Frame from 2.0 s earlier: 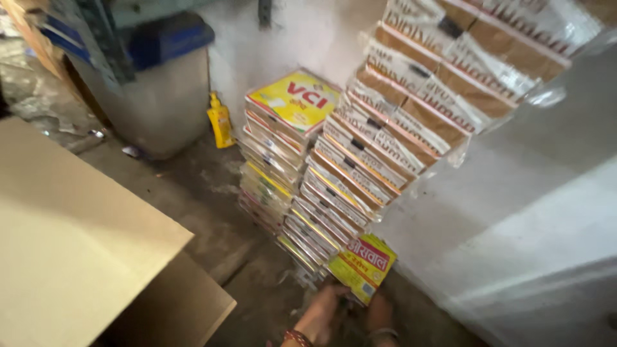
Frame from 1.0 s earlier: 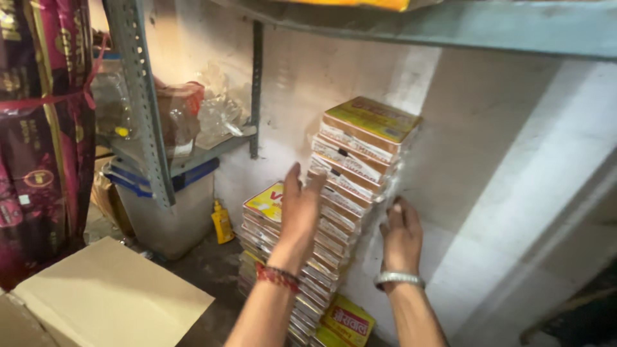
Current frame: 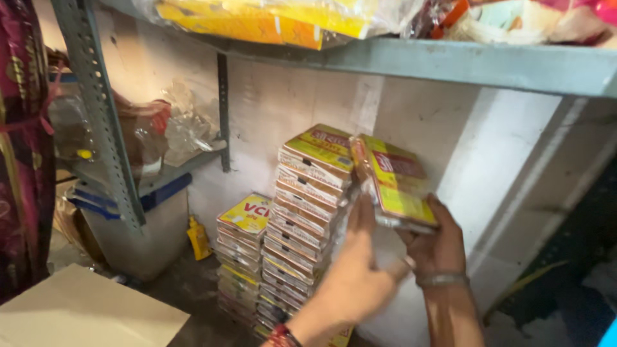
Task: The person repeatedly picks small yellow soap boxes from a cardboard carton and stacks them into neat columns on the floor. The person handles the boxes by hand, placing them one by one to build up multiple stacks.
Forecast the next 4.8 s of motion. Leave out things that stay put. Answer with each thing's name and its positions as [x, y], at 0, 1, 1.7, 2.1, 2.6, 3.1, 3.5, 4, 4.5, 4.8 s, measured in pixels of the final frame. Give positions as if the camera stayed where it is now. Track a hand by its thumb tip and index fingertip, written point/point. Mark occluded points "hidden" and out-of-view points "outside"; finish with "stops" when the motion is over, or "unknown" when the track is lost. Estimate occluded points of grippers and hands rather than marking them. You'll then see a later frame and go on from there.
yellow Oswal soap pack: [393, 183] [328, 325] [323, 313] [316, 319] [316, 319] [316, 319] [316, 319] hidden hidden hidden
yellow Oswal soap pack: [320, 151] [320, 151] [320, 151] [320, 151] [326, 154] [342, 164] [397, 216] [330, 320] stops
left hand: [409, 261]/[366, 186] outside/[327, 344] outside/[331, 334] [305, 297]/[315, 296] [289, 158]/[284, 154] [325, 188]/[307, 160] [371, 262]/[363, 220] [327, 345]/[329, 332] [337, 330]/[342, 321] [333, 324]/[338, 316]
right hand: [432, 201]/[421, 194] [323, 346]/[340, 324] outside/[354, 320] [324, 314]/[366, 296] [359, 186]/[347, 182] [368, 157]/[356, 153] [426, 241]/[417, 235] [334, 317]/[360, 308] [309, 324]/[337, 300] [316, 321]/[343, 298]

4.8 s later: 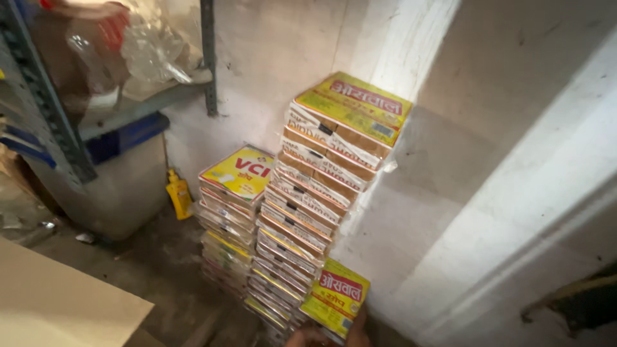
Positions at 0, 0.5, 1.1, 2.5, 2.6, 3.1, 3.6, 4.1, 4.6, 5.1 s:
yellow Oswal soap pack: [351, 113] [351, 113] [372, 127] [342, 298] [342, 300] outside outside outside outside hidden
yellow Oswal soap pack: [328, 159] [328, 159] [328, 159] [328, 159] [328, 159] [328, 159] [328, 159] [396, 183] [359, 275] [347, 286]
left hand: [337, 300]/[340, 289] [309, 234]/[301, 229] [343, 168]/[309, 121] [330, 323]/[330, 292] [328, 324]/[327, 292] [293, 293]/[300, 296] [300, 144]/[272, 120] [377, 248]/[357, 188] [340, 329]/[336, 279] [326, 323]/[332, 290]
right hand: [317, 295]/[348, 270] [323, 260]/[358, 231] [419, 141]/[390, 130] [329, 323]/[351, 288] [328, 323]/[351, 291] [324, 323]/[358, 277] [390, 177]/[375, 170] [436, 200]/[417, 185] [379, 287]/[388, 271] [331, 320]/[367, 276]

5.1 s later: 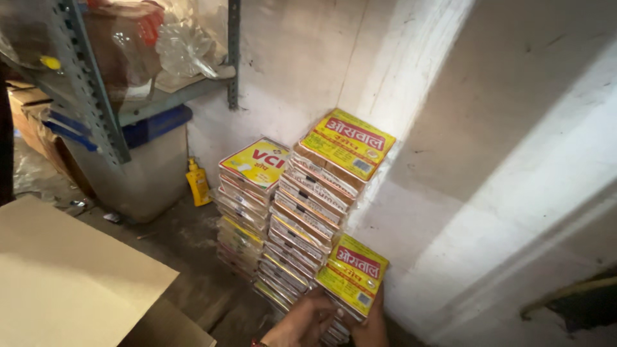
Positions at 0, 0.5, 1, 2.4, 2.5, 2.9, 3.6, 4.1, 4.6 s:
yellow Oswal soap pack: [345, 146] [345, 146] [359, 160] [359, 267] [358, 268] [361, 288] [361, 288] hidden hidden
yellow Oswal soap pack: [323, 181] [323, 181] [323, 181] [323, 181] [323, 181] [323, 181] [406, 243] [364, 261] [363, 261]
left hand: [332, 307]/[339, 278] [304, 218]/[313, 224] [336, 198]/[313, 160] [328, 284]/[334, 270] [325, 276]/[321, 273] [298, 204]/[263, 174] [361, 299]/[362, 241] [330, 335]/[314, 293] [346, 319]/[345, 266]
right hand: [337, 306]/[373, 268] [348, 262]/[384, 236] [388, 175]/[373, 170] [342, 302]/[384, 268] [343, 300]/[385, 264] [378, 211]/[386, 206] [431, 272]/[428, 253] [348, 289]/[395, 265] [352, 293]/[383, 259]

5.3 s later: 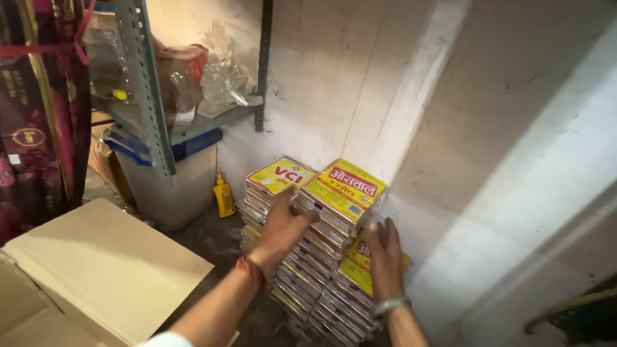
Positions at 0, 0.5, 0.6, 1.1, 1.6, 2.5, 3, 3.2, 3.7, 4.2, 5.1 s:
yellow Oswal soap pack: [344, 192] [369, 221] [387, 236] [381, 259] [379, 256] [390, 251] hidden hidden hidden hidden hidden
yellow Oswal soap pack: [328, 219] [328, 219] [328, 219] [328, 219] [328, 219] [328, 203] [374, 242] [382, 252] [375, 242] [377, 243] [368, 249]
left hand: [316, 212]/[293, 183] [352, 259]/[357, 235] [363, 279]/[357, 246] [358, 316]/[345, 284] [367, 314]/[339, 270] [322, 219]/[308, 196] [367, 287]/[348, 240] [376, 305]/[353, 247] [360, 281]/[321, 241] [356, 289]/[328, 243] [278, 176]/[262, 168]
right hand: [373, 225]/[387, 220] [398, 238]/[391, 231] [414, 260]/[408, 252] [371, 296]/[408, 266] [375, 288]/[403, 263] [368, 230]/[369, 225] [407, 273]/[410, 260] [406, 279]/[423, 263] [407, 266]/[418, 254] [412, 261]/[402, 247] [417, 243]/[390, 241]

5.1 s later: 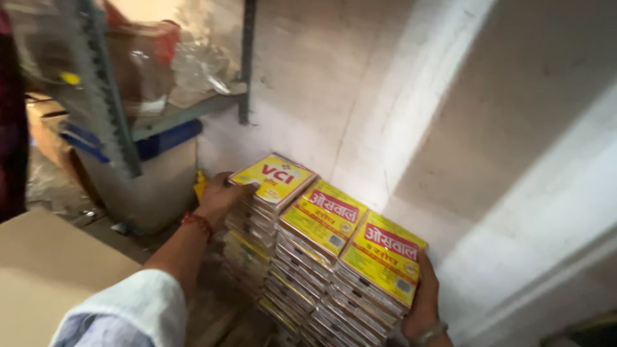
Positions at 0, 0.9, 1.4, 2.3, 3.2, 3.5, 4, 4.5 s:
left hand: [265, 176]/[246, 165] [322, 231]/[270, 246] [329, 229]/[291, 248] outside/[106, 297] outside outside unknown
right hand: [422, 251]/[392, 247] [434, 303]/[436, 291] [418, 295]/[423, 278] [205, 294]/[200, 277] outside outside unknown

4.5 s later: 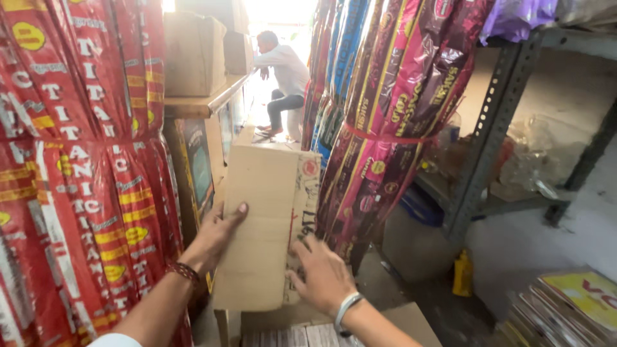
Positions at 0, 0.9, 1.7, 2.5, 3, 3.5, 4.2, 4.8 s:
empty brown cardboard carton: [265, 227] [295, 197] [295, 197] [295, 197] [295, 197] [295, 197] [295, 197] hidden
yellow Oswal soap pack: hidden hidden outside outside outside [352, 344] [354, 297] outside
left hand: [250, 198]/[251, 196] [279, 257]/[273, 251] outside [342, 334]/[338, 300] [344, 335]/[337, 304] outside/[341, 296] [311, 294]/[352, 304] outside
right hand: [290, 276]/[293, 252] [301, 294]/[298, 278] outside outside/[356, 340] outside/[362, 343] [351, 313]/[355, 305] [365, 280]/[364, 299] outside

